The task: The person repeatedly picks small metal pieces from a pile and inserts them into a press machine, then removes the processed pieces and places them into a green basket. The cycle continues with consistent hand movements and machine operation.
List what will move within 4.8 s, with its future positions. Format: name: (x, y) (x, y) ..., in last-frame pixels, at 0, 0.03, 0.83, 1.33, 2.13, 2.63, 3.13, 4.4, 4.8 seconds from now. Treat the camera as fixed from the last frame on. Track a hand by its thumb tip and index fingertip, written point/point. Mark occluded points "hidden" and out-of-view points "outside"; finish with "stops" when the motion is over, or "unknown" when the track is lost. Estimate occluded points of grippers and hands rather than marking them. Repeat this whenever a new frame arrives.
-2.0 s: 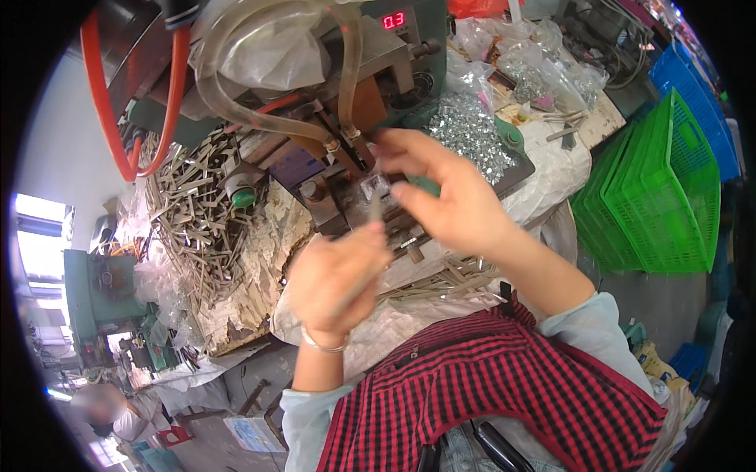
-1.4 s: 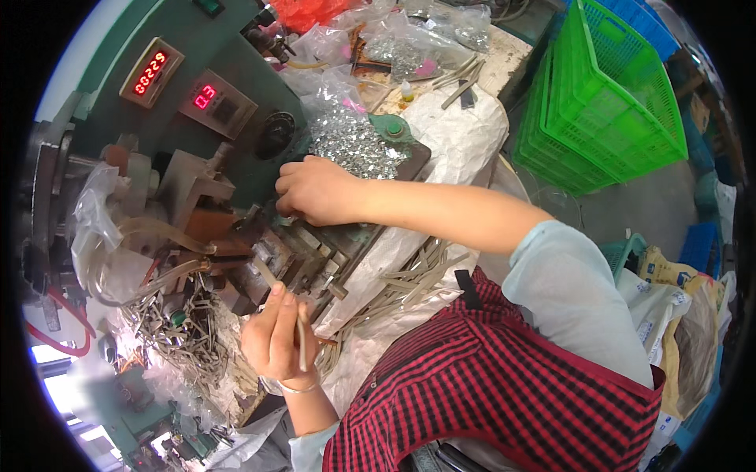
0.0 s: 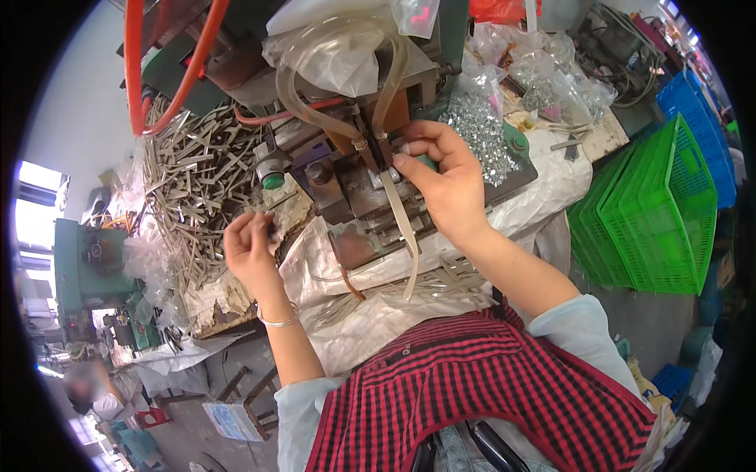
flat bent metal strip: (267, 215) (260, 216) (399, 225) (403, 228) (403, 228) hidden hidden hidden hidden
flat bent metal strip: hidden hidden hidden hidden hidden (223, 209) (395, 226) stops
left hand: (249, 219)/(249, 214) (248, 219)/(249, 214) (419, 235)/(416, 229) (238, 225)/(232, 216) (255, 211)/(254, 200) (226, 190)/(219, 184) (409, 227)/(410, 225) (260, 218)/(257, 211) (254, 222)/(258, 219)
right hand: (394, 161)/(401, 132) (395, 160)/(403, 129) (452, 157)/(454, 147) (477, 148)/(483, 140) (413, 155)/(412, 131) (381, 180)/(383, 127) (479, 139)/(483, 135) (483, 136)/(479, 123) (392, 162)/(397, 132)

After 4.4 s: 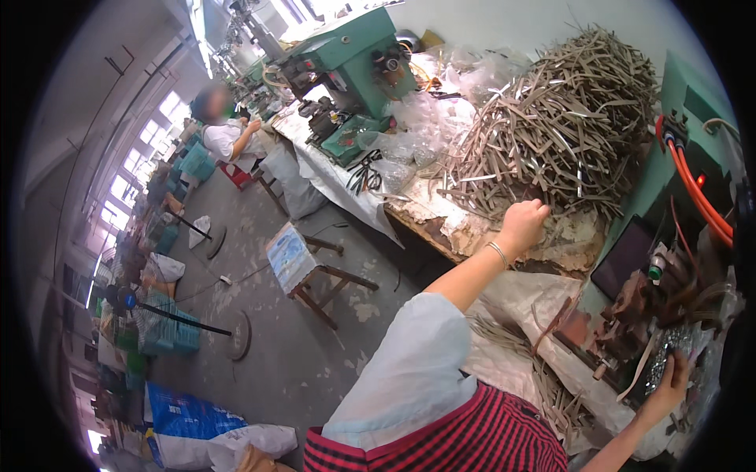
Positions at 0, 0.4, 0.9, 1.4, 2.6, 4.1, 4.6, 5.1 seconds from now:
flat bent metal strip: hidden (548, 241) (598, 312) (609, 361) (624, 378) hidden hidden hidden
left hand: (541, 223)/(545, 217) (568, 236)/(569, 236) (634, 330)/(641, 329) (631, 369)/(640, 367) (512, 211)/(512, 207) (631, 380)/(637, 374) (446, 158)/(434, 162) (498, 204)/(484, 193)
right hand: (673, 362)/(678, 353) (655, 322)/(671, 311) (649, 380)/(672, 367) (668, 364)/(673, 364) (662, 394)/(667, 385) (676, 370)/(678, 367) (676, 371)/(681, 369) (672, 375)/(677, 371)

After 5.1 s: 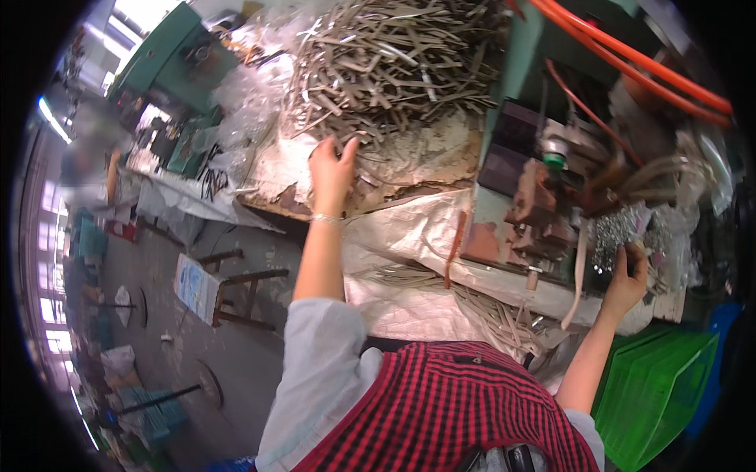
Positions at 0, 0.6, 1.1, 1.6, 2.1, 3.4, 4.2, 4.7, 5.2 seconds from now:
flat bent metal strip: hidden (360, 123) (520, 283) (560, 274) (563, 269) hidden hidden hidden hidden
flat bent metal strip: hidden hidden hidden hidden hidden (521, 138) (569, 268) stops
left hand: (351, 143)/(333, 138) (371, 138)/(369, 138) (576, 258)/(573, 291) (587, 245)/(589, 273) (393, 192)/(395, 189) (535, 152)/(540, 140) (569, 281)/(582, 274) (325, 131)/(327, 114) (408, 145)/(409, 138)
right hand: (623, 253)/(628, 247) (587, 210)/(601, 187) (607, 276)/(617, 270) (614, 249)/(617, 246) (626, 249)/(628, 241) (588, 217)/(601, 197) (599, 233)/(604, 226) (617, 230)/(620, 226) (611, 262)/(615, 251)

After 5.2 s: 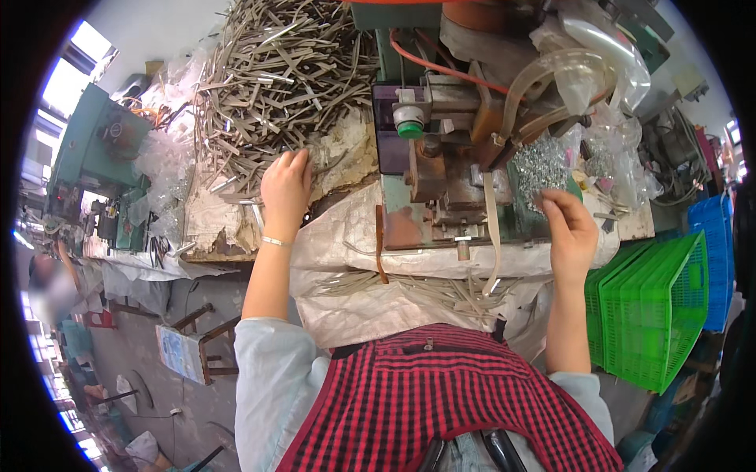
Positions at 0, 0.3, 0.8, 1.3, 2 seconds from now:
flat bent metal strip: hidden (317, 164) (359, 114) (349, 121) (486, 235)
left hand: (305, 162)/(304, 155) (310, 154)/(309, 146) (376, 100)/(387, 98) (376, 120)/(401, 125) (491, 213)/(507, 231)
right hand: (544, 203)/(545, 191) (497, 164)/(508, 138) (488, 163)/(503, 132) (491, 174)/(506, 136) (557, 175)/(557, 172)

